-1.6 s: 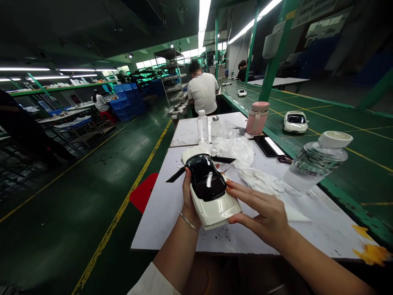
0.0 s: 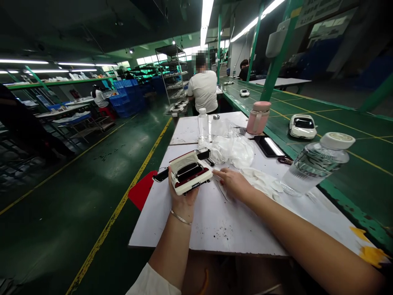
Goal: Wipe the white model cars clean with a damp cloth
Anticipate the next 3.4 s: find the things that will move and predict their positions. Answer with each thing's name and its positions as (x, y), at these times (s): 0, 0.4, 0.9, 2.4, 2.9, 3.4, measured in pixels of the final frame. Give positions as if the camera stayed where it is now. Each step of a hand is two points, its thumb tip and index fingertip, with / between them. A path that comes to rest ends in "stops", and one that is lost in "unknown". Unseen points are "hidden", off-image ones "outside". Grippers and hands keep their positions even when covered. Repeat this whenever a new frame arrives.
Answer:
small white cloth: (222, 158) (214, 152) (179, 171) (195, 155) (214, 156) (225, 173)
right hand: (222, 180)/(213, 174) (227, 151)/(226, 149) (194, 163)/(191, 167) (193, 162)/(200, 158) (219, 151)/(218, 151) (229, 171)/(228, 171)

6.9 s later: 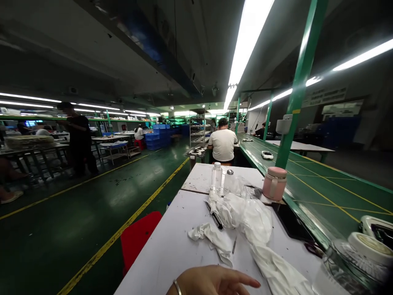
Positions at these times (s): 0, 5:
white model car: (378, 231) outside

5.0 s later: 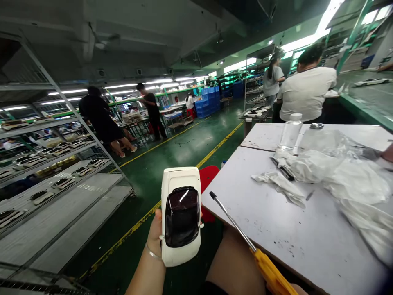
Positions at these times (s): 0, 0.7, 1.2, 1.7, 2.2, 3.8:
white model car: (181, 216) (166, 193) (172, 193) (226, 183) (283, 172) (285, 172)
large white cloth: (372, 229) (372, 229) (372, 229) (372, 229) outside outside
left hand: (159, 209)/(189, 197) (145, 186)/(168, 174) (152, 180)/(177, 168) unknown

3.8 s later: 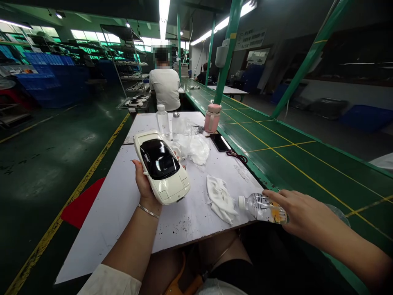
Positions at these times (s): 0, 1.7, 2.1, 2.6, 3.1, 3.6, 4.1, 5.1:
white model car: (161, 166) (161, 167) (155, 163) (156, 166) (160, 168) (164, 169) (172, 172) (172, 170)
large white cloth: (220, 198) (233, 181) (163, 192) (173, 186) (198, 175) (200, 171) (185, 160) (179, 167)
clear water bottle with white cap: (270, 208) (247, 156) stops
left hand: (133, 157)/(162, 146) (132, 158)/(165, 147) (131, 158)/(165, 149) (132, 161)/(160, 150) (133, 159)/(164, 147) (138, 157)/(171, 149) (149, 158)/(175, 154) (149, 158)/(176, 155)
right hand: (289, 212)/(263, 194) (228, 171)/(234, 178) (162, 210)/(153, 201) (178, 199)/(165, 198) (200, 172)/(193, 166) (198, 171)/(192, 165) (183, 162)/(181, 163) (183, 171)/(178, 173)

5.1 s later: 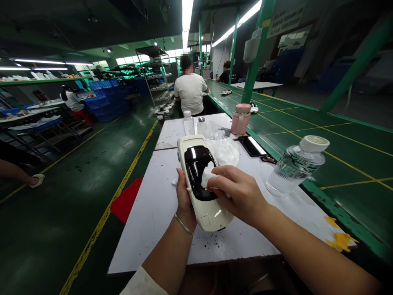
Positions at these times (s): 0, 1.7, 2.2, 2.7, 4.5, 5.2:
white model car: (203, 180) hidden hidden (211, 199) hidden (206, 186)
large white cloth: (209, 175) (232, 176) (228, 177) (241, 157) (224, 205) hidden
right hand: (216, 183)/(211, 185) (233, 181)/(229, 184) (231, 183)/(226, 189) (232, 162)/(230, 163) (233, 203)/(224, 205) (224, 182)/(224, 183)

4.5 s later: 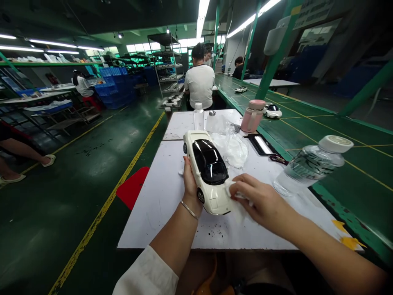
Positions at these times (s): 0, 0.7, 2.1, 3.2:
white model car: hidden (215, 178) (210, 173) (208, 185)
large white cloth: (235, 197) hidden (266, 187) (247, 178)
right hand: (242, 196)/(234, 197) (236, 175)/(236, 176) (213, 192)/(209, 186) (239, 171)/(234, 169)

